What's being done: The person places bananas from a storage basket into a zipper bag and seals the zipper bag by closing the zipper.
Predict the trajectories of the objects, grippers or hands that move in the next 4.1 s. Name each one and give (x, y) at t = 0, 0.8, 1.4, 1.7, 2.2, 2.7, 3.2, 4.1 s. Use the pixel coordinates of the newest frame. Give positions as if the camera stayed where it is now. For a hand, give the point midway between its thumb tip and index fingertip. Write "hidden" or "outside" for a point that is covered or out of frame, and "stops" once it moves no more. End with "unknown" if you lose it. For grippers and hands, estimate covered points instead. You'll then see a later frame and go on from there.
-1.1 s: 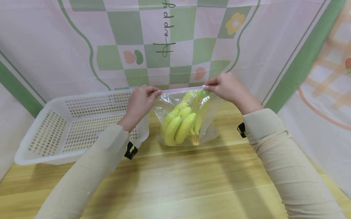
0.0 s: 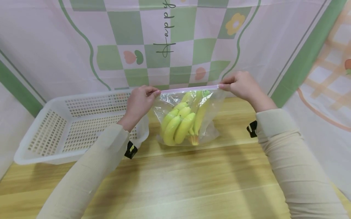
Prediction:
left hand: (168, 93) (163, 97) (178, 106) (180, 111) (182, 110) (178, 111) (181, 114) (182, 116)
right hand: (225, 86) (230, 84) (225, 86) (221, 89) (220, 95) (214, 101) (211, 108) (209, 107)

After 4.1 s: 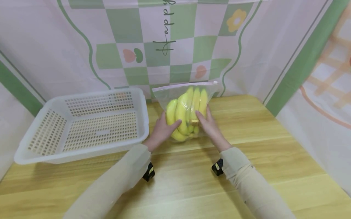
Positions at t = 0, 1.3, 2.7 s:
clear zipper bag of bananas: (186, 111) (199, 110) (204, 110)
left hand: (183, 115) (195, 115) (195, 116)
right hand: (210, 106) (227, 105) (236, 103)

